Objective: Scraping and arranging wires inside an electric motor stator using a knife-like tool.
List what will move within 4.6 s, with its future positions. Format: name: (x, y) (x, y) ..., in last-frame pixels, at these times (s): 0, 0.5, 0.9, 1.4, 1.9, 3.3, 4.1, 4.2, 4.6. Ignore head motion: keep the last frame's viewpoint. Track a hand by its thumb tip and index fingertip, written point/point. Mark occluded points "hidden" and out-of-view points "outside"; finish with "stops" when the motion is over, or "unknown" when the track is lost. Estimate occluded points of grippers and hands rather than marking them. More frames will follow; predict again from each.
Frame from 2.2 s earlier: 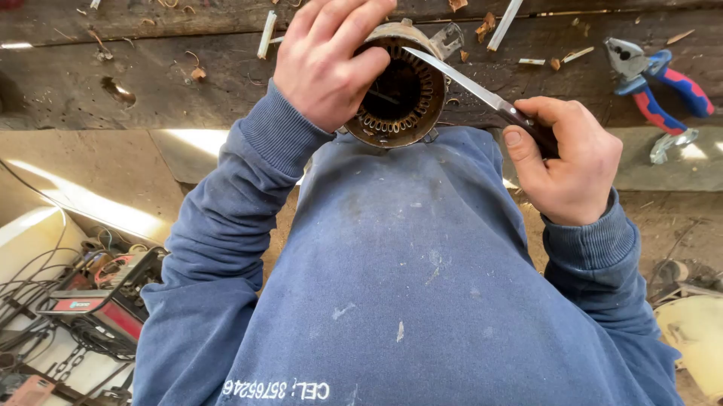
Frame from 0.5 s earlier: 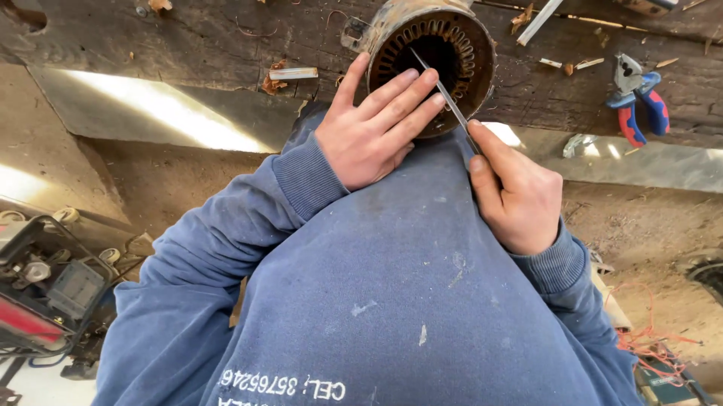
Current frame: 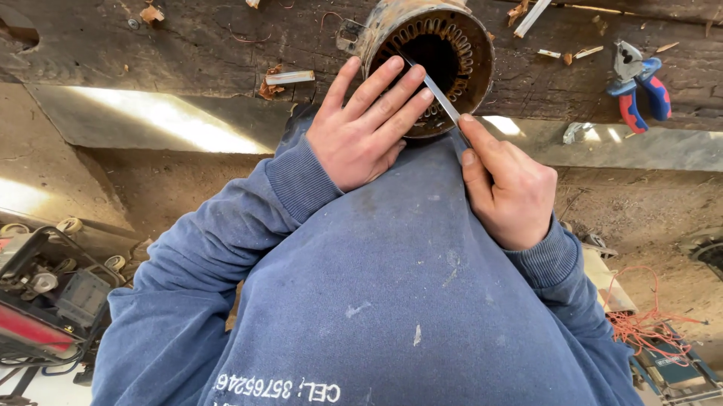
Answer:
knife with dark handle: (454, 115) (451, 110) (467, 109) (515, 133) (561, 156) (455, 119) (521, 137) (524, 137) (537, 138)
electric motor stator: (427, 65) (430, 65) (438, 69) (432, 44) (441, 75) (438, 72) (445, 74) (444, 79) (433, 68)
left hand: (395, 136)/(423, 94) (393, 143)/(425, 88) (398, 136)/(425, 100) (398, 140)/(420, 124) (402, 142)/(426, 129) (407, 132)/(440, 88) (394, 106)/(422, 89) (402, 100)/(429, 79) (422, 104)/(407, 100)
right hand: (467, 151)/(466, 116) (464, 146)/(466, 114) (481, 132)/(478, 100) (431, 72)/(450, 78) (588, 201)/(595, 172) (454, 148)/(463, 119) (538, 170)/(544, 145) (541, 168)/(548, 147) (544, 162)/(551, 149)

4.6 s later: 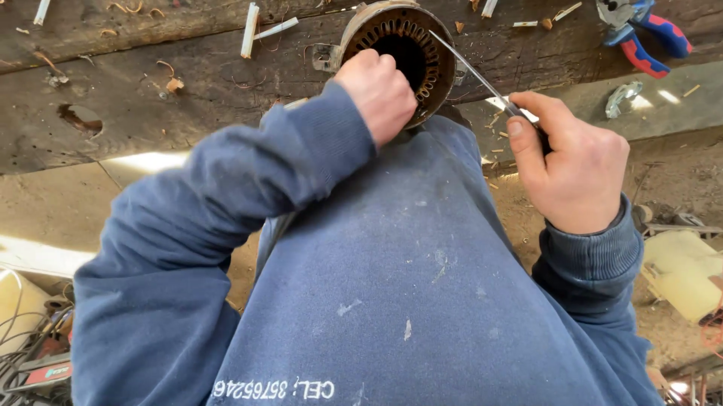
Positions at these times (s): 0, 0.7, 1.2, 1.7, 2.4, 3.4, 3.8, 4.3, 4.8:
knife with dark handle: (499, 97) (407, 102) (404, 101) (371, 75) (400, 82) (371, 79) (378, 76) (388, 73) (397, 69)
electric motor stator: (398, 62) (370, 65) (374, 64) (377, 66) (376, 63) (378, 66) (376, 42) (370, 33) (376, 43)
left hand: (395, 97)/(382, 97) (368, 143)/(370, 87) (374, 141)/(374, 82) (375, 142)/(376, 83) (370, 136)/(373, 95) (367, 135)/(373, 103) (371, 137)/(372, 116) (369, 136)/(370, 117) (365, 128)/(372, 105)
right hand: (512, 118)/(517, 104) (430, 131)/(421, 102) (423, 127)/(413, 99) (395, 100)/(385, 69) (422, 106)/(419, 94) (398, 116)/(389, 86) (360, 82)/(369, 83) (367, 75)/(377, 75) (400, 90)/(414, 89)

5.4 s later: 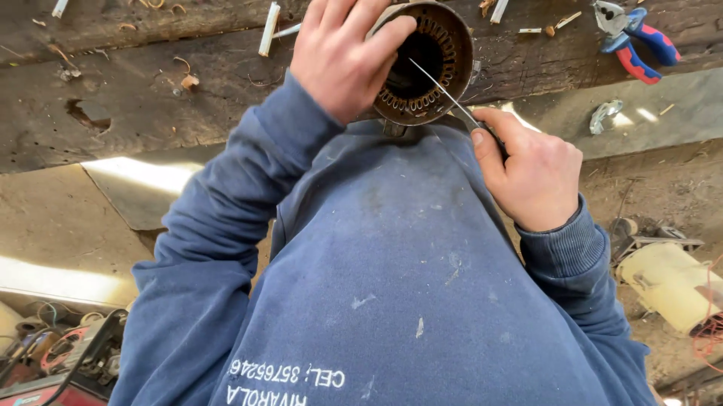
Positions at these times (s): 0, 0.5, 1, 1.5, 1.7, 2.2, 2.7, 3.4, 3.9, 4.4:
knife with dark handle: (461, 107) (457, 103) (450, 98) (437, 76) (455, 85) (510, 110) (467, 100) (460, 89) (462, 109) (469, 114)
electric motor stator: (416, 63) (443, 69) (431, 69) (434, 69) (433, 55) (447, 72) (446, 70) (442, 73) stops
left hand: (382, 54)/(395, 26) (372, 71)/(397, 42) (420, 143)/(421, 75) (420, 138)/(423, 92) (420, 134)/(421, 94) (396, 88)/(405, 53) (400, 70)/(424, 33) (401, 47)/(419, 35) (401, 52)/(410, 44) (412, 42)/(414, 32)
right hand: (476, 131)/(477, 113) (469, 130)/(469, 101) (463, 127)/(463, 94) (456, 102)/(459, 104) (421, 76)/(429, 83) (530, 139)/(528, 118) (483, 130)/(480, 105) (469, 121)/(470, 91) (474, 138)/(472, 112) (476, 137)/(477, 111)

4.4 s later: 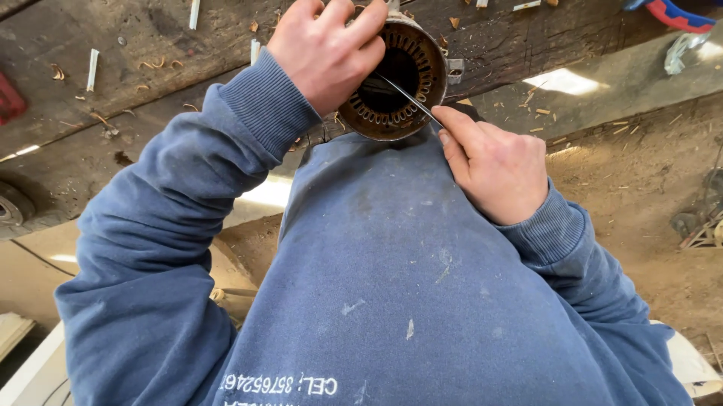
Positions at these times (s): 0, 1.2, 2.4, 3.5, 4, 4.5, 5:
knife with dark handle: (429, 113) (422, 111) hidden (435, 127) (459, 123) (480, 44) outside
electric motor stator: (391, 77) (393, 77) (389, 70) (386, 80) (386, 80) (395, 83) (370, 81)
left hand: (358, 54)/(358, 44) (390, 144)/(396, 95) (389, 144)/(387, 110) (351, 102)/(365, 74) (286, 57)/(288, 34) (359, 136)/(329, 70) (367, 146)/(326, 109)
right hand: (441, 134)/(436, 108) (443, 129)/(431, 106) (382, 108)/(395, 107) (455, 148)/(458, 129) (468, 144)/(478, 117) (452, 70)/(463, 64) (459, 22)/outside

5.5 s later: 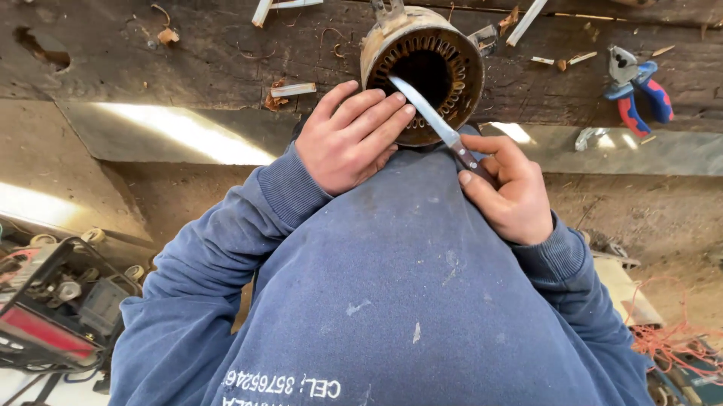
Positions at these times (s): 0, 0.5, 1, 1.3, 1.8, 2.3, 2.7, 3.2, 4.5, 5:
knife with dark handle: (448, 136) (445, 134) (460, 97) (424, 98) (418, 108) (439, 109) (425, 104) hidden (431, 108) (438, 134)
electric motor stator: (424, 77) (418, 79) (413, 80) (413, 75) (413, 77) (412, 76) (412, 78) (411, 65) (416, 83) (413, 88)
left hand: (391, 144)/(410, 106) (390, 145)/(407, 107) (389, 143)/(403, 109) (388, 141)/(399, 114) (386, 142)/(398, 115) (385, 137)/(401, 113) (383, 142)/(399, 115) (384, 144)/(392, 122) (358, 110)/(368, 78) (354, 104)/(365, 66)
right hand: (464, 178)/(466, 144) (463, 173)/(461, 143) (487, 114)/(480, 83) (460, 128)/(459, 90) (458, 143)/(445, 103) (457, 135)/(457, 99) (442, 125)/(443, 98) (411, 95)/(416, 99) (432, 126)/(443, 103) (444, 165)/(454, 140)

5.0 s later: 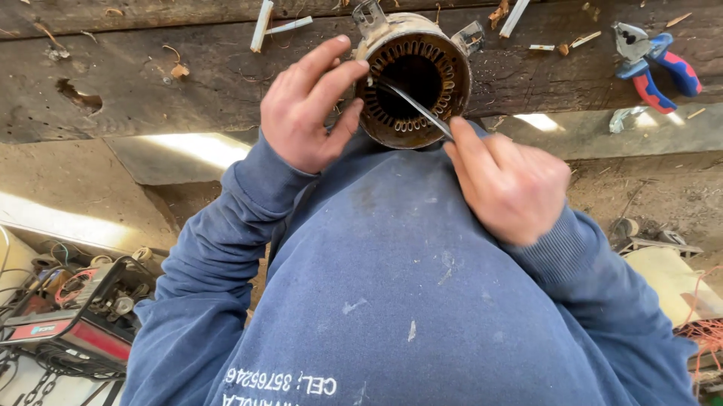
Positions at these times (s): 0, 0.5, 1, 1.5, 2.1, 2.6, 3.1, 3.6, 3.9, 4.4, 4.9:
knife with dark handle: (438, 124) (477, 139) (450, 116) (445, 118) (446, 108) (403, 93) (414, 105) (449, 122) stops
left hand: (355, 103)/(360, 65) (369, 83)/(376, 65) (359, 112)/(381, 85) (395, 154)/(410, 109) (390, 147)/(400, 114) (380, 139)/(392, 124) (384, 151)/(397, 130) (389, 145)/(402, 121) (394, 149)/(407, 114) stops
right hand: (448, 155)/(455, 128) (496, 164)/(503, 143) (467, 141)/(468, 115) (467, 135)/(465, 114) (467, 131)/(463, 105) (421, 127)/(425, 95) (434, 134)/(438, 111) (473, 158)/(473, 128) (463, 150)/(462, 121) stops

